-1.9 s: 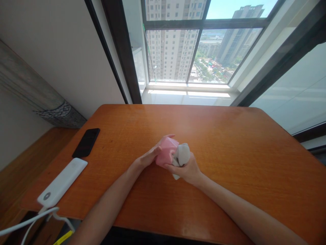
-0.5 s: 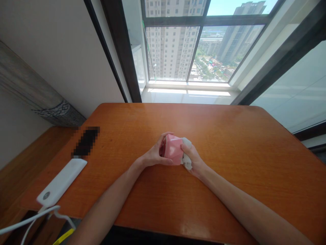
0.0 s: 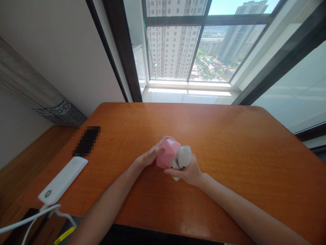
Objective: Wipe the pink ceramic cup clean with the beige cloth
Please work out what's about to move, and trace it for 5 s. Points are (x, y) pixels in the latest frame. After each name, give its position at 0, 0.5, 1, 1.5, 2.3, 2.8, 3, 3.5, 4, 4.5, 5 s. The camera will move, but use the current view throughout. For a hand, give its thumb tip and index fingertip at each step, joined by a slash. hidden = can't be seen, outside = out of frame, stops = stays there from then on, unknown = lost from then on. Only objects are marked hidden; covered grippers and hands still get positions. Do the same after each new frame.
pink faceted ceramic cup: (168, 152) (167, 155) (168, 152) (175, 146) (174, 146) (170, 149) (171, 149) (173, 150) stops
beige cloth: (182, 159) (179, 163) (184, 155) (191, 155) (189, 150) (180, 160) (181, 160) (187, 153) (191, 156) (190, 157) (188, 150)
left hand: (164, 148)/(174, 142) (164, 145)/(175, 143) (163, 141)/(175, 136) (177, 160)/(172, 132) (172, 152)/(175, 135) (165, 143)/(176, 148) (164, 143)/(176, 145) (168, 151)/(175, 134) (174, 165)/(174, 131) (175, 166)/(174, 134) (169, 159)/(175, 137)
right hand: (164, 171)/(176, 166) (164, 169)/(172, 169) (169, 157)/(177, 159) (184, 137)/(181, 139) (172, 154)/(176, 153) (166, 163)/(173, 167) (166, 163)/(174, 167) (178, 145)/(179, 147) (183, 137)/(179, 146) (183, 138)/(179, 144) (171, 160)/(177, 154)

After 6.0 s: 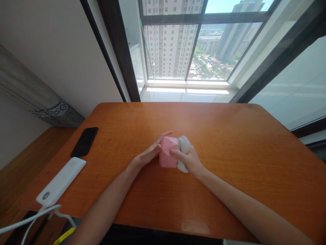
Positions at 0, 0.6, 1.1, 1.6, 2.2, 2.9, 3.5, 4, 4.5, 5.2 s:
pink faceted ceramic cup: (169, 152) (173, 145) (172, 146) (169, 149) (171, 147) (173, 148) (167, 151) (168, 150) (174, 147) (171, 147)
beige cloth: (183, 150) (188, 154) (185, 152) (182, 157) (186, 152) (187, 156) (181, 158) (180, 159) (188, 155) (186, 149)
left hand: (160, 146)/(172, 133) (175, 160)/(172, 132) (174, 159)/(172, 134) (166, 151)/(175, 141) (161, 150)/(175, 135) (173, 160)/(173, 133) (164, 146)/(174, 142) (159, 140)/(176, 143) (167, 155)/(172, 130) (168, 151)/(174, 139)
right hand: (169, 150)/(174, 152) (181, 134)/(177, 140) (180, 139)/(176, 144) (164, 169)/(176, 167) (168, 158)/(179, 160) (181, 135)/(178, 142) (164, 169)/(174, 165) (164, 166)/(175, 167) (180, 136)/(178, 141) (171, 154)/(178, 156)

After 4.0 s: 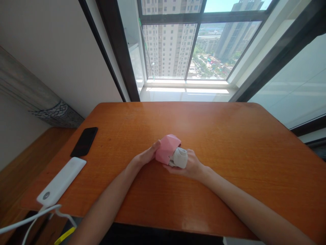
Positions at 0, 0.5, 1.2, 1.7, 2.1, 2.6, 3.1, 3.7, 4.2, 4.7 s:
pink faceted ceramic cup: (168, 149) (173, 146) (171, 147) (169, 148) (173, 147) (171, 147) (167, 149) (172, 145) (172, 144) (170, 146)
beige cloth: (179, 158) (188, 154) (185, 148) (179, 159) (187, 151) (185, 151) (178, 157) (187, 153) (185, 147) (179, 157)
left hand: (159, 140)/(176, 142) (167, 154)/(172, 130) (168, 150)/(174, 139) (163, 142)/(176, 144) (165, 152)/(173, 130) (169, 151)/(173, 134) (161, 140)/(176, 141) (161, 147)/(172, 131) (171, 151)/(174, 134) (162, 141)/(176, 146)
right hand: (163, 166)/(174, 167) (179, 135)/(177, 140) (170, 153)/(178, 155) (164, 167)/(174, 167) (177, 137)/(178, 143) (177, 137)/(177, 147) (166, 165)/(174, 164) (179, 135)/(178, 140) (178, 141)/(178, 148) (166, 162)/(174, 164)

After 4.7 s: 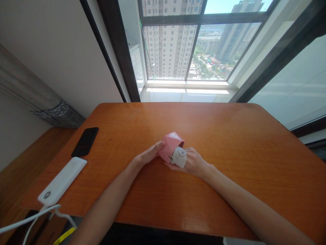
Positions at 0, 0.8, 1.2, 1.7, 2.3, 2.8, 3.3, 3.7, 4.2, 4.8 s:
beige cloth: (179, 157) (187, 153) (178, 156) (188, 146) (185, 150) (179, 156) (189, 152) (185, 149) (180, 157) (188, 155)
left hand: (162, 141)/(176, 146) (173, 155)/(172, 129) (163, 142)/(176, 144) (162, 145)/(176, 135) (170, 151)/(173, 132) (161, 140)/(176, 142) (169, 154)/(171, 129) (171, 152)/(172, 131) (161, 141)/(175, 144) (171, 156)/(173, 133)
right hand: (166, 162)/(174, 164) (179, 134)/(176, 141) (166, 165)/(174, 164) (173, 145)/(179, 149) (177, 139)/(177, 148) (166, 162)/(175, 164) (178, 134)/(176, 139) (176, 140)/(177, 148) (164, 164)/(175, 165) (179, 135)/(177, 142)

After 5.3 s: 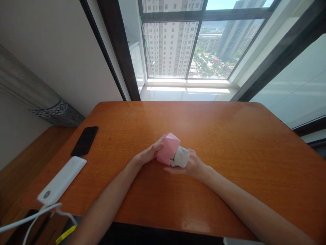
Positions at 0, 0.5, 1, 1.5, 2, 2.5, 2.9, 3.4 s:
beige cloth: (181, 157) (188, 148) (187, 153) (179, 156) (189, 150) (185, 145) (179, 157) (211, 125)
left hand: (163, 143)/(174, 143) (159, 139)/(179, 139) (172, 154)/(171, 129) (164, 139)/(177, 144) (168, 155)/(171, 128) (168, 150)/(172, 132) (162, 140)/(175, 145) (156, 133)/(172, 137)
right hand: (164, 167)/(175, 164) (171, 151)/(178, 154) (181, 134)/(177, 140) (165, 162)/(173, 163) (179, 133)/(178, 140) (171, 148)/(177, 151) (164, 166)/(175, 167) (205, 131)/(204, 124)

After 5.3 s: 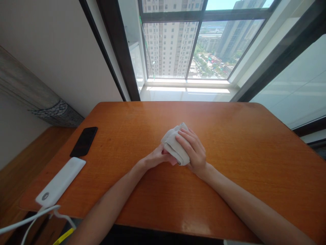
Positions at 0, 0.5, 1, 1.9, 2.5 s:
pink faceted ceramic cup: hidden (174, 150) (172, 156) (169, 154) (172, 156)
beige cloth: (175, 144) (182, 138) (176, 145) stops
right hand: (176, 157)/(178, 138) (178, 143)/(178, 129) (175, 149)/(176, 132) (171, 159)/(168, 146) (176, 154)/(178, 135)

